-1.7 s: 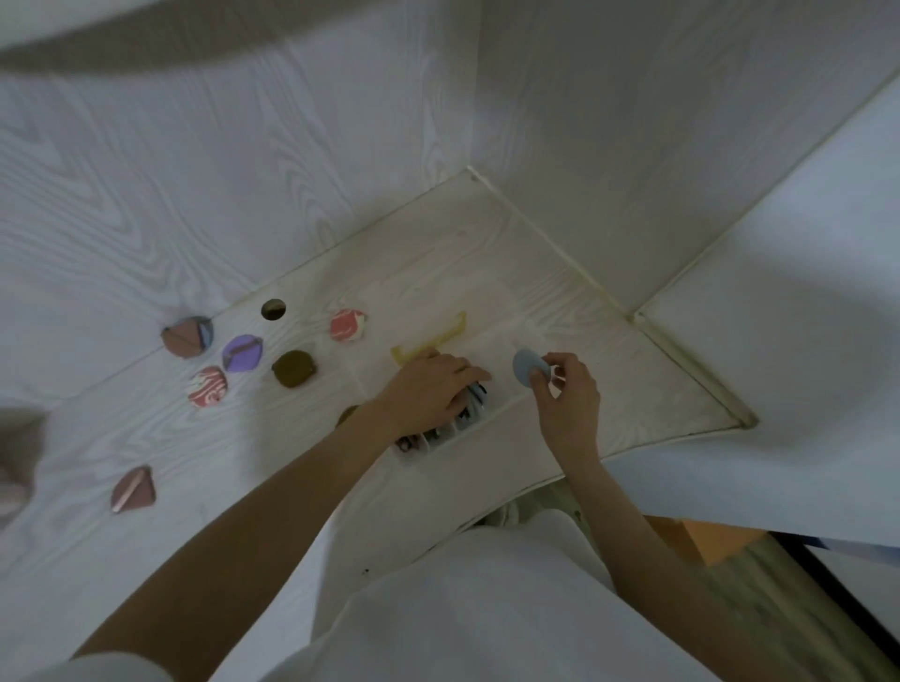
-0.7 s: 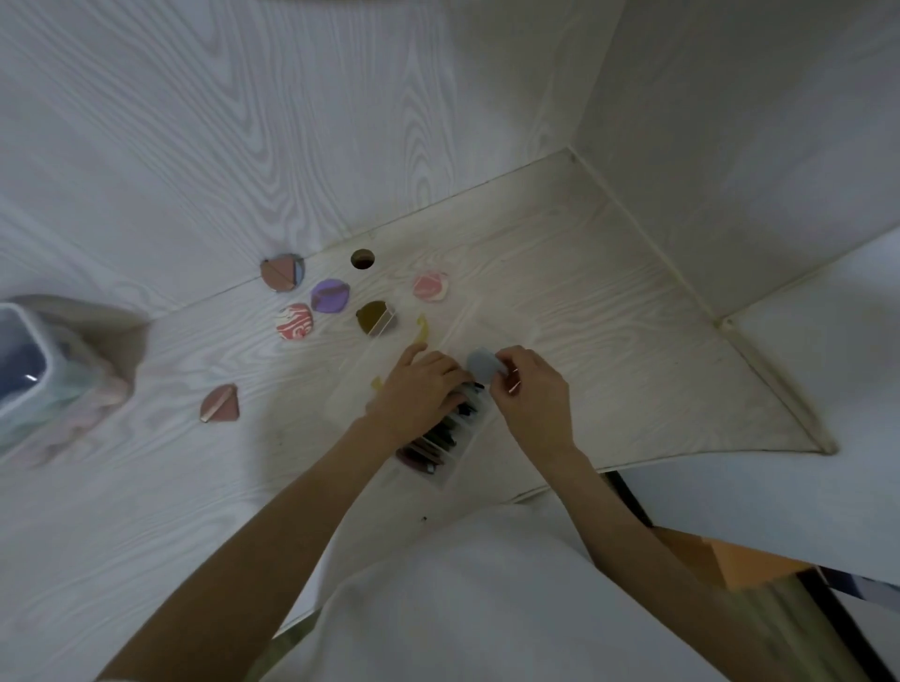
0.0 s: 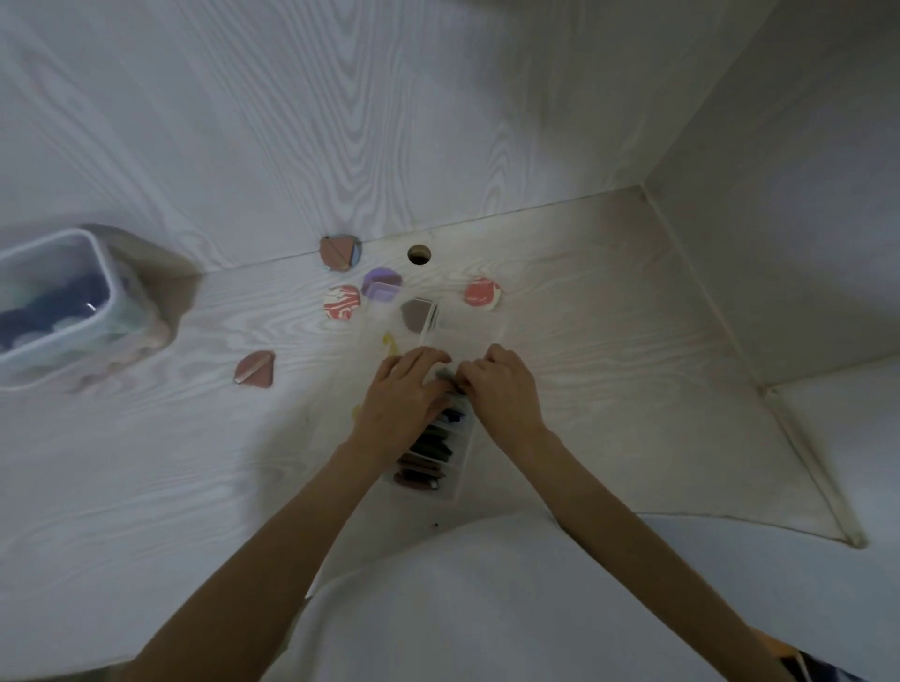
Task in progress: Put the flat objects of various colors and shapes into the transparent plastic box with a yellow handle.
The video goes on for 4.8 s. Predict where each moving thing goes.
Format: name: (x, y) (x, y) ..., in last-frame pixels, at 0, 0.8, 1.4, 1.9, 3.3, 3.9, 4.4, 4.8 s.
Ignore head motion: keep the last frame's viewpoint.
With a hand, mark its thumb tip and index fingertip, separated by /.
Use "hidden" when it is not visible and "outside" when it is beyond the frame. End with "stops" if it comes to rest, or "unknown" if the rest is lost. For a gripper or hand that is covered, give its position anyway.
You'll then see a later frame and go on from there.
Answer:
transparent plastic box with yellow handle: (418, 401) (386, 396) (377, 404) (384, 398) (388, 405) (409, 405) stops
light blue puff: (356, 253) (354, 249) (368, 256) (423, 380) hidden hidden hidden hidden
dusty pink teardrop puff: (255, 370) (255, 370) (255, 370) (255, 370) (255, 370) (281, 354) (306, 338) (463, 364)
red round puff: (481, 293) (481, 293) (481, 293) (481, 293) (481, 293) (480, 292) (471, 322) (517, 336)
left hand: (447, 391)/(447, 384) (409, 384)/(415, 383) (407, 390)/(419, 385) (410, 392)/(419, 389) (412, 404)/(424, 385) (269, 371)/(256, 345) (309, 338)/(293, 314) (466, 357)/(472, 356)
right hand: (469, 397)/(470, 394) (359, 242)/(360, 235) (381, 250)/(375, 241) (429, 372)/(431, 371) (445, 343)/(431, 341) (467, 297)/(482, 272) (480, 320)/(478, 310) (526, 340)/(529, 328)

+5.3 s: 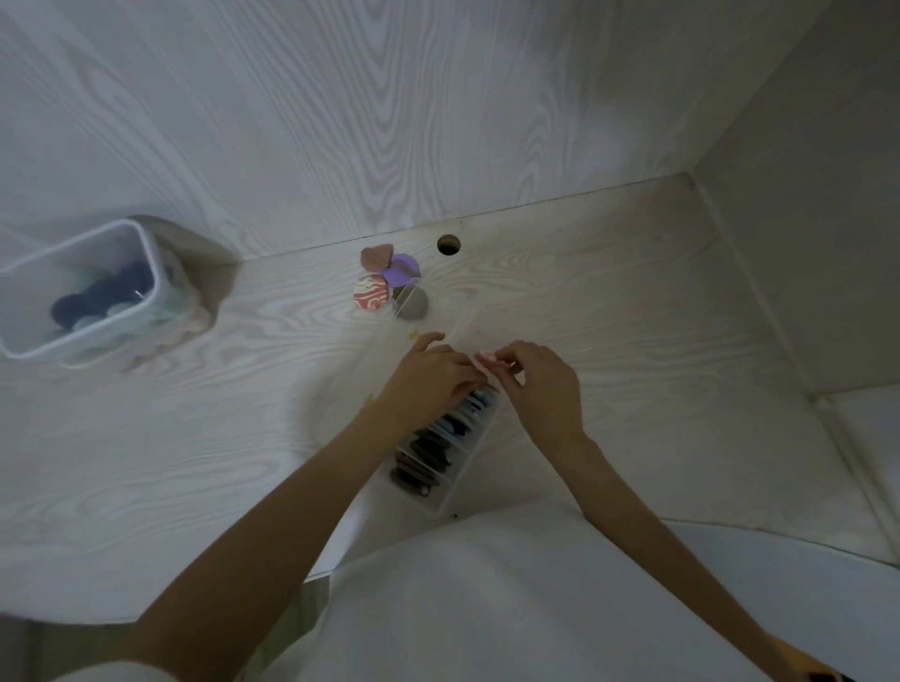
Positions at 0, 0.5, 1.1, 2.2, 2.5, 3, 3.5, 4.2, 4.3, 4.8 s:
transparent plastic box with yellow handle: (429, 404) (404, 413) (398, 415) (390, 416) (388, 416) (396, 408) (394, 411) (386, 415) (383, 418) (378, 417)
red round puff: (491, 363) (452, 377) (446, 379) hidden hidden hidden hidden hidden hidden hidden
red and white patterned puff: (371, 293) (371, 293) (370, 291) (435, 367) (445, 377) (436, 373) stops
pinkish brown puff with ribbon: (377, 257) (377, 257) (377, 257) (377, 257) (377, 257) (377, 257) (389, 248) (441, 371) stops
purple puff: (402, 270) (402, 270) (402, 270) (402, 270) (402, 270) (399, 273) (399, 271) (403, 294) stops
left hand: (470, 387)/(484, 383) (446, 383)/(440, 372) (430, 376)/(433, 375) (429, 379)/(426, 375) (427, 378)/(432, 373) (425, 375)/(433, 370) (426, 379)/(433, 375) (426, 379)/(424, 369) stops
right hand: (485, 360)/(498, 364) (461, 389)/(469, 383) (393, 277)/(386, 278) (448, 376)/(453, 369) (450, 372)/(453, 367) (397, 291)/(409, 266) (384, 240)/(392, 250) (450, 371)/(451, 370) (451, 365)/(451, 365) (441, 367)/(447, 375)

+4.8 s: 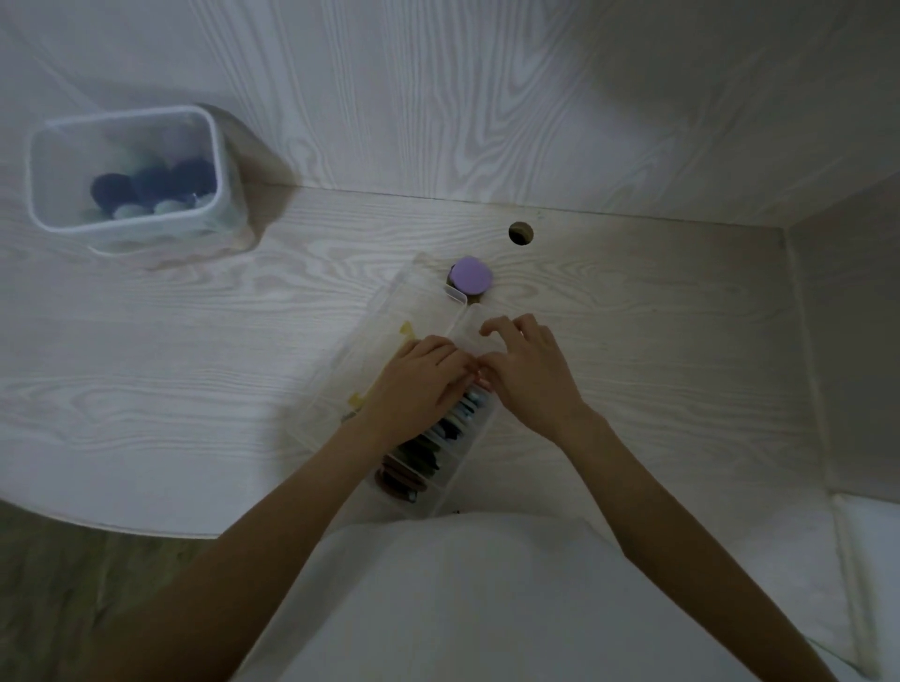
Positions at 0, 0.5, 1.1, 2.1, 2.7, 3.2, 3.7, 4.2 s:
transparent plastic box with yellow handle: (411, 398) (430, 402) (430, 402) (430, 402) (432, 403) (431, 401) (475, 349) (475, 347)
purple puff: (471, 276) (471, 274) (515, 291) (572, 316) (511, 334) (496, 346) (558, 346) (558, 346)
olive brown puff: (464, 294) (479, 293) (495, 293) (500, 344) (498, 355) hidden hidden hidden
left hand: (468, 371)/(468, 366) (459, 270)/(454, 243) (491, 286)/(491, 265) (510, 337)/(514, 330) (481, 351)/(487, 353) (446, 354)/(441, 325) (506, 307)/(510, 300) (363, 418)/(349, 378)
right hand: (488, 365)/(491, 374) (458, 290)/(459, 244) (537, 297)/(535, 280) (582, 328)/(590, 313) (511, 331)/(523, 344) (501, 358)/(503, 348) (557, 354)/(562, 340) (546, 376)/(562, 351)

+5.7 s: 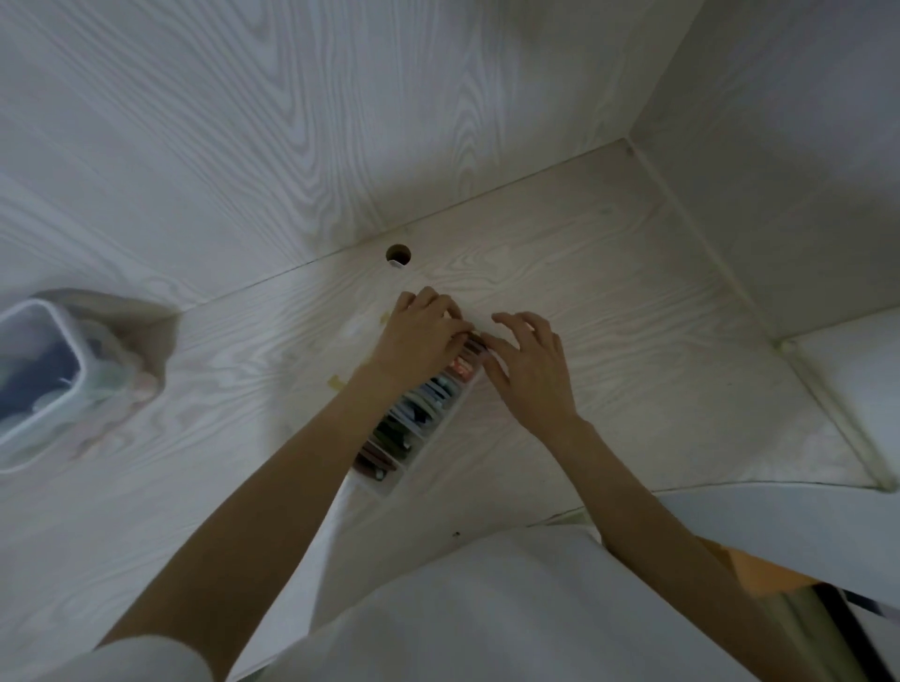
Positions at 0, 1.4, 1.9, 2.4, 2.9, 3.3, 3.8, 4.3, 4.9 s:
transparent plastic box with yellow handle: (408, 387) (439, 396) (512, 371) (674, 250) (682, 174) (682, 185) stops
clear white-rimmed container of makeup sponges: (56, 382) (56, 382) (56, 382) (56, 382) (56, 382) (56, 382) (56, 382) (40, 379) (221, 335)
left hand: (466, 336)/(466, 332) (439, 415)/(395, 372) (479, 430)/(472, 368) (643, 266)/(629, 237) (685, 218)/(646, 168) (576, 242)/(568, 227) (64, 488)/(84, 479) outside (119, 386)/(110, 375)
right hand: (487, 350)/(485, 334) (464, 388)/(444, 346) (553, 392)/(551, 337) (678, 309)/(702, 280) (668, 241)/(686, 222) (612, 260)/(611, 231) (169, 391)/(176, 366) (51, 357)/(59, 332) (254, 328)/(252, 284)

